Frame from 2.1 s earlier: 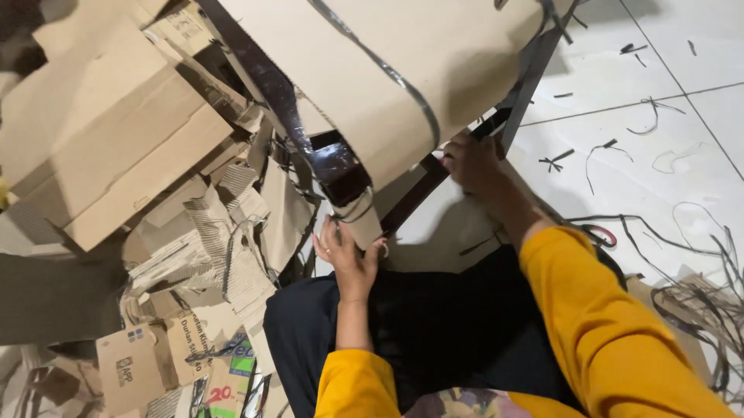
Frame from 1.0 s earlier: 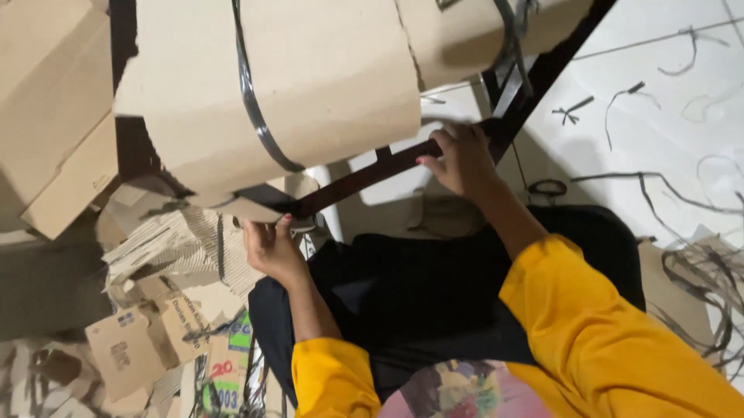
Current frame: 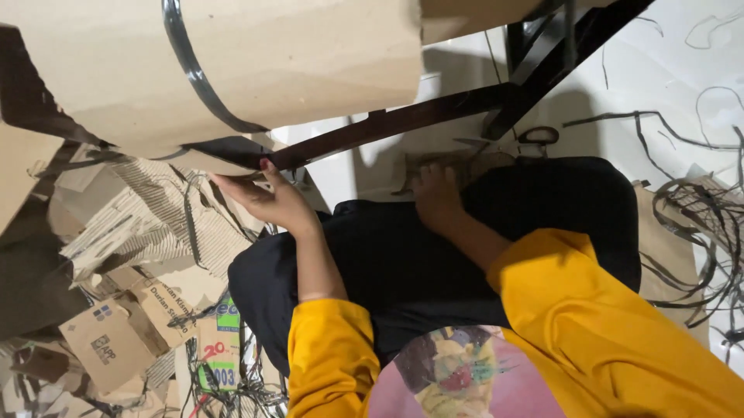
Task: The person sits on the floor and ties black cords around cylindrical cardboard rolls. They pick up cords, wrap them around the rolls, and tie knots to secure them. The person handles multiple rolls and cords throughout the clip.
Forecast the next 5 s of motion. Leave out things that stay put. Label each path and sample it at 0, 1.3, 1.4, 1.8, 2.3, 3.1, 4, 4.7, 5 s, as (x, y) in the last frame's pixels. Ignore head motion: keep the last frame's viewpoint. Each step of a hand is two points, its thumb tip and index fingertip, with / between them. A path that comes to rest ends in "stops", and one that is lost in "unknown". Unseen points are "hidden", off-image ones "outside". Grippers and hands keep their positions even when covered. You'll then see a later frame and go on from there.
dark wooden chair wrapped in cardboard: (308, 70) (336, 62) stops
torn brown cardboard strip: (456, 168) (446, 142) (436, 143) (387, 148) (424, 130) (392, 126) stops
left hand: (265, 165)/(209, 179) (403, 201)/(388, 183) (382, 191)/(372, 181) (412, 208)/(401, 191) (332, 185)/(315, 164) (320, 166)/(314, 133) (410, 224)/(414, 231) (439, 265)/(447, 272) (451, 255)/(461, 264)
right hand: (421, 191)/(420, 180) (497, 119)/(499, 122) (492, 128)/(496, 121) (417, 138)/(422, 106) (385, 133)/(369, 113) (434, 98)/(444, 102) (393, 162)/(377, 139) (363, 231)/(359, 235) (403, 223)/(406, 236)

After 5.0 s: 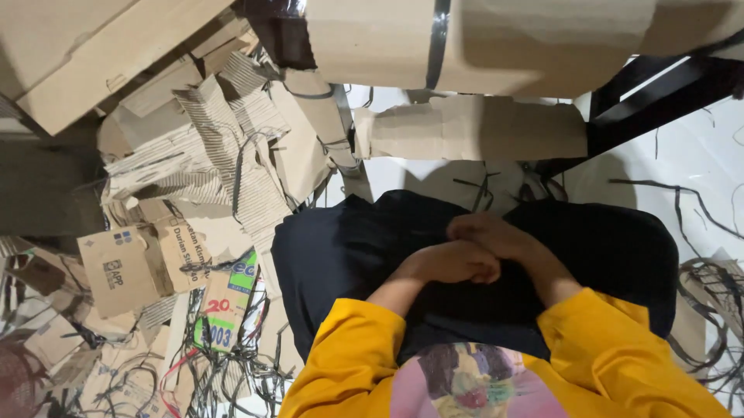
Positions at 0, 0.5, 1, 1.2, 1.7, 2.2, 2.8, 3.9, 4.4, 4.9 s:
black plastic cord: (678, 188) (678, 188) (678, 188) (678, 188) (678, 188) (678, 188) (687, 191) (597, 237) (596, 215) (451, 223)
left hand: (487, 269)/(493, 280) (471, 276)/(474, 246) (467, 277)/(450, 247) (492, 258)/(493, 223) (549, 268)/(556, 225) (685, 296)/(704, 294) (687, 267)/(700, 264) (695, 262)/(712, 264) (619, 221)/(633, 208) (431, 173)/(440, 185)
right hand: (449, 227)/(445, 241) (518, 215)/(507, 214) (531, 198)/(529, 200) (565, 208)/(563, 192) (610, 232)/(622, 221) (679, 239)/(681, 227) (698, 200)/(700, 190) (606, 254)/(617, 249) (643, 230)/(632, 218) (468, 212)/(466, 203)

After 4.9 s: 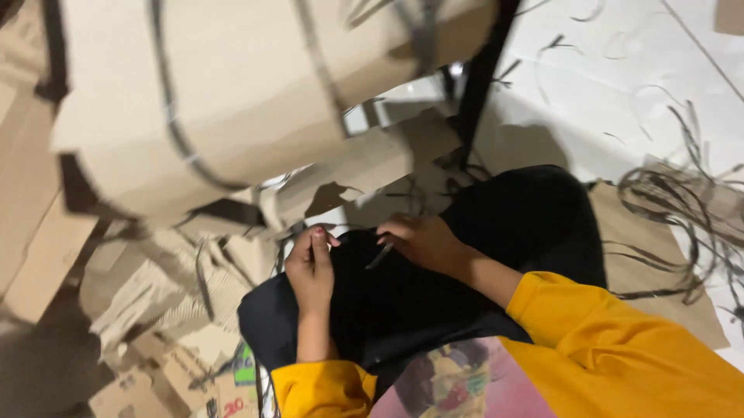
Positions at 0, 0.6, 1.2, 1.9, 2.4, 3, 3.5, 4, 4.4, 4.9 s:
torn brown cardboard strip: (363, 168) (363, 168) (363, 168) (353, 174) (355, 171) (362, 174) (361, 176) (354, 177) stops
black plastic cord: (380, 252) (350, 213) (357, 200) (353, 195) (354, 196) (356, 193) (360, 190) (364, 208) (364, 208) (358, 202)
left hand: (324, 229)/(339, 234) (321, 239)/(323, 226) (355, 232)/(355, 221) (368, 230)/(364, 227) (376, 225)/(353, 221) (373, 222)/(360, 223) (383, 211)/(380, 214) (374, 222)/(376, 226) (379, 227)/(379, 229) (371, 231)/(372, 235)
right hand: (385, 239)/(378, 233) (377, 278)/(349, 226) (327, 178)/(328, 171) (327, 174)/(322, 173) (325, 184)/(326, 176) (345, 200)/(325, 177) (344, 205)/(324, 179) (349, 203)/(322, 180) (356, 194)/(335, 192) (351, 207)/(352, 203)

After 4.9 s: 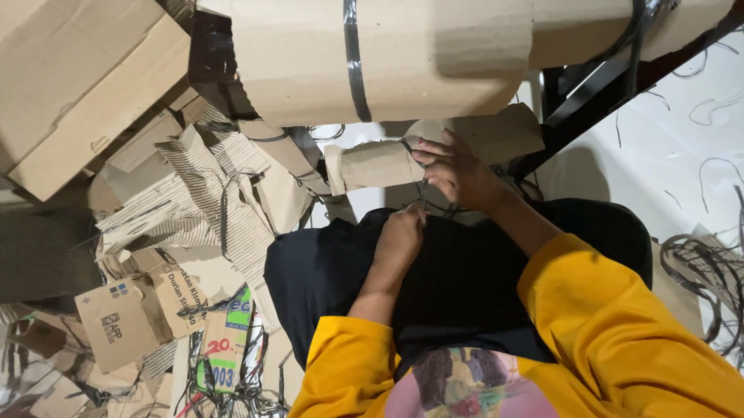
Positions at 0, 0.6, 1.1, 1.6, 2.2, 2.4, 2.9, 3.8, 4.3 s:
black plastic cord: (417, 180) (419, 165) (423, 163) (416, 164) (419, 162) (420, 161) (426, 165) (411, 151) (410, 160)
left hand: (427, 212)/(424, 217) (427, 202)/(429, 207) (426, 169)/(429, 152) (420, 167)/(405, 139) (421, 179)/(394, 145) (420, 177)/(395, 145) (436, 183)/(440, 189) (407, 193)/(423, 169) (404, 146)/(403, 140)
right hand: (420, 181)/(423, 177) (428, 179)/(432, 177) (440, 183)/(438, 186) (424, 174)/(429, 171) (426, 163)/(427, 165) (426, 167)/(432, 172) (434, 163)/(428, 163) (420, 141)/(429, 143) (417, 178)/(417, 177)

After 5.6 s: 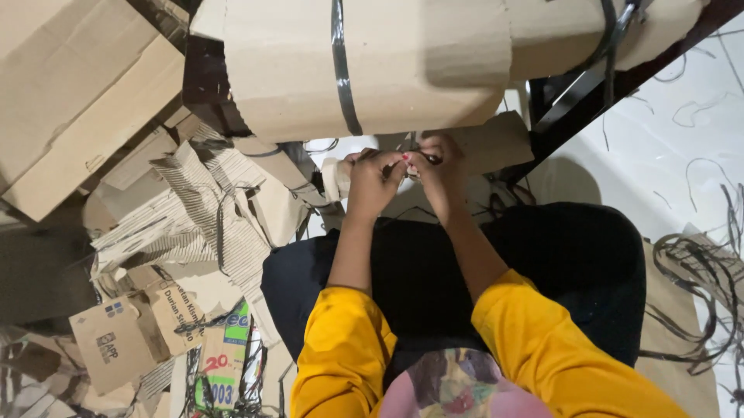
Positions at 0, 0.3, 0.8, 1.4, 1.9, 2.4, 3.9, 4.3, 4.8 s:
black plastic cord: hidden hidden hidden hidden (451, 209) (434, 215) (330, 157) (363, 201) (364, 198)
left hand: (405, 163)/(404, 160) (401, 173)/(392, 145) (402, 166)/(403, 158) (387, 159)/(384, 154) (421, 203)/(423, 187) (434, 257)/(429, 257) (374, 229)/(381, 227) (362, 229)/(361, 223) (374, 208)/(353, 200)
right hand: (410, 153)/(427, 138) (415, 155)/(413, 154) (409, 161)/(408, 156) (424, 174)/(422, 173) (464, 211)/(468, 207) (436, 219)/(443, 220) (344, 150)/(346, 147) (335, 158)/(346, 163) (317, 148)/(350, 173)

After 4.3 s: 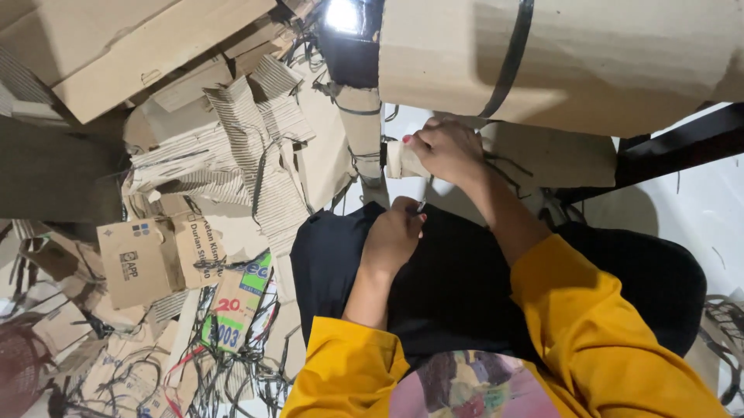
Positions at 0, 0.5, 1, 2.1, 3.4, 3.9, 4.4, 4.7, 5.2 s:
black plastic cord: (427, 188) (430, 185) (415, 167) (402, 180) (411, 173) (412, 174) (408, 181) (404, 169) (406, 172)
left hand: (420, 216)/(417, 210) (434, 197)/(410, 183) (404, 191)/(415, 197) (377, 191)/(388, 204) (408, 171)/(411, 158) (400, 172)/(398, 150) (404, 182)/(399, 157) (412, 183)/(397, 159) (402, 184)/(395, 156)
right hand: (409, 136)/(415, 143) (402, 121)/(421, 155) (429, 146)/(422, 137) (399, 166)/(393, 169) (416, 178)/(405, 185) (410, 184)/(409, 193) (406, 171)/(406, 182) (404, 160)/(407, 154) (411, 173)/(410, 176)

